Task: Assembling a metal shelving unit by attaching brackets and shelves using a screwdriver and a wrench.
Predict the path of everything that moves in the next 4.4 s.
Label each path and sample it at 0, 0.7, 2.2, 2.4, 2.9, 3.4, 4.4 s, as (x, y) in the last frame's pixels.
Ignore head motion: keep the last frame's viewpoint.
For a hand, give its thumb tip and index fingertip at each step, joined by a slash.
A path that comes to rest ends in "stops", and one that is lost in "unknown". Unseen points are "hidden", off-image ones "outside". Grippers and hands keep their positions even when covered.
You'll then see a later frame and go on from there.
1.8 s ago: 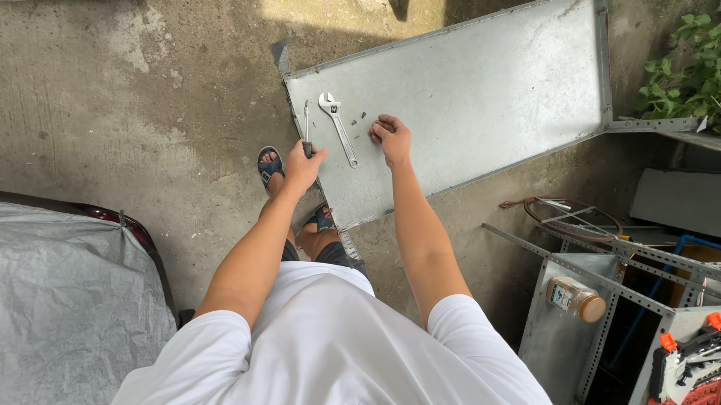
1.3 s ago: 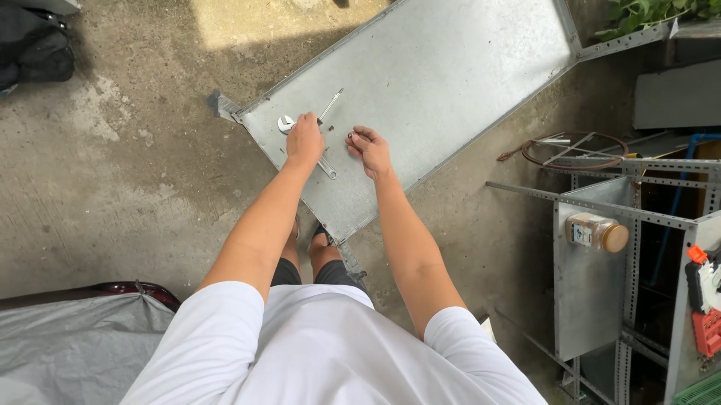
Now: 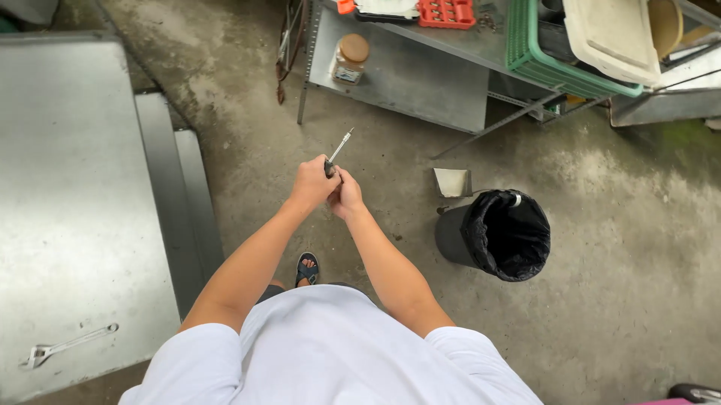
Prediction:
black-handled screwdriver: (337, 153) outside (456, 17) (459, 5) (457, 13) (462, 7) outside
handful of small nuts and bolts: hidden (474, 3) (474, 3) (474, 3) (478, 16) (484, 7) (503, 21)
left hand: (337, 173)/(325, 173) (438, 23)/(433, 20) (443, 33)/(441, 26) (446, 26)/(444, 21) (445, 30)/(442, 24) (448, 26)/(447, 22) outside
right hand: (338, 169)/(325, 168) (459, 67)/(455, 65) (451, 46)/(454, 45) (455, 44)/(456, 43) (461, 49)/(466, 50) (473, 39)/(471, 41) (490, 41)/(492, 44)

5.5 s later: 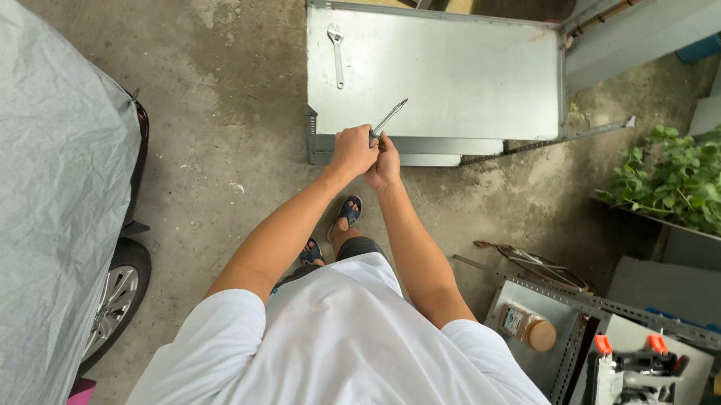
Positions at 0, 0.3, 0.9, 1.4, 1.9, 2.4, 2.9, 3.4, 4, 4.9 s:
black-handled screwdriver: (383, 123) (342, 64) (331, 34) (337, 41) (322, 38) (344, 83) stops
handful of small nuts and bolts: hidden hidden (338, 38) (338, 23) (354, 22) stops
left hand: (374, 143)/(370, 144) (330, 82)/(326, 79) (326, 42)/(322, 41) (331, 48)/(327, 46) (325, 45)/(318, 48) (302, 27)/(293, 21) (301, 14)/(299, 10) stops
right hand: (383, 133)/(374, 140) (341, 84)/(332, 85) (341, 49)/(340, 41) (347, 41)/(345, 32) (331, 33)/(331, 35) (320, 13)/(320, 11) (305, 8)/(306, 4) (304, 8)/(306, 7) (304, 10)/(306, 9) (304, 4)/(305, 5)

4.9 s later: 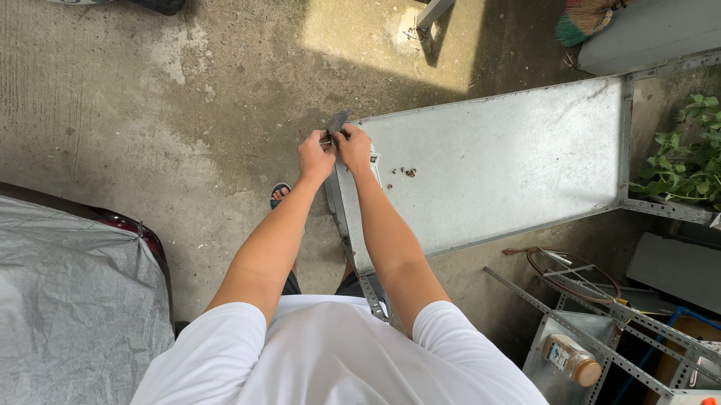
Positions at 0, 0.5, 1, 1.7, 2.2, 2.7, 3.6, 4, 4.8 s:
small bolt: hidden hidden hidden hidden hidden (384, 186) (334, 153) (341, 150) (354, 157)
small nut: hidden hidden hidden hidden hidden (412, 175) (360, 147) (348, 150) (361, 150)
left hand: (332, 146)/(328, 133) (333, 145)/(328, 133) (332, 143)/(327, 133) (331, 151)/(320, 138) (394, 183)/(394, 180) (389, 187)/(386, 184) (331, 151)/(331, 147) (341, 151)/(341, 146) (357, 162)/(356, 154)
right hand: (335, 132)/(335, 129) (336, 131)/(338, 133) (334, 132)/(338, 136) (388, 138)/(391, 134) (419, 177)/(421, 172) (414, 180)/(417, 169) (362, 148)/(361, 144) (351, 149)/(349, 144) (363, 150)/(366, 146)

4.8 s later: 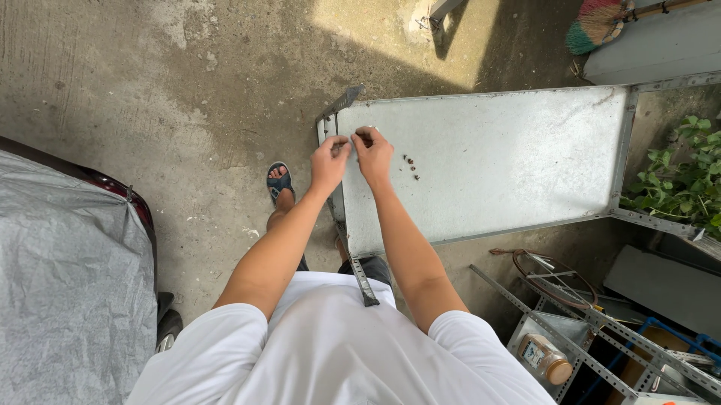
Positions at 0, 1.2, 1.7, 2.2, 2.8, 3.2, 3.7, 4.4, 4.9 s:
small bolt: (346, 142) (331, 133) stops
small nut: (354, 135) (339, 133) (338, 131) (339, 132) (339, 131) (338, 130) (339, 128) stops
left hand: (349, 147)/(348, 138) (330, 130)/(332, 128) (330, 131)/(331, 128) (330, 132)/(332, 130) (337, 136)/(332, 117) (338, 136)/(329, 114) (333, 131)/(324, 118) (334, 128)/(335, 129) (335, 129)/(334, 130)
right hand: (356, 135)/(359, 131) (340, 133)/(342, 128) (339, 133)/(339, 126) (340, 133)/(338, 126) (339, 133)/(337, 127) (341, 131)/(340, 126) stops

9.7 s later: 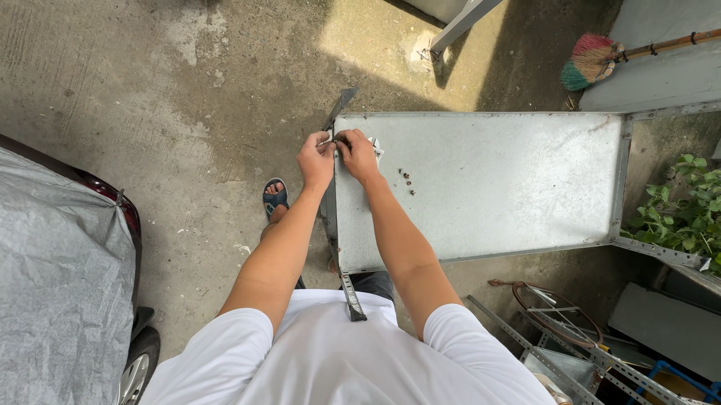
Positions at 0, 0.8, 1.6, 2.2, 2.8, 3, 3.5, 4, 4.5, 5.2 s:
black-handled screwdriver: hidden (365, 172) (369, 187) (343, 175) (306, 149) stops
silver adjustable wrench: (379, 152) (355, 170) (350, 186) (329, 153) (348, 161) (348, 153) (347, 158) (347, 148) (354, 163) (371, 163)
left hand: (333, 142)/(327, 134) (354, 175)/(349, 173) (352, 181)/(358, 189) (323, 176)/(330, 171) (305, 156)/(308, 151) (305, 159)/(308, 153) (308, 157)/(311, 153) (309, 158)/(313, 152) (306, 158)/(313, 148) (307, 158)/(308, 147)
right hand: (338, 142)/(339, 133) (363, 178)/(370, 173) (365, 191)/(371, 179) (339, 186)/(344, 183) (350, 172)/(353, 166) (356, 168)/(357, 169) (348, 170)/(353, 172) (361, 157)/(359, 155) (357, 171)/(362, 172) (383, 177)/(379, 167)

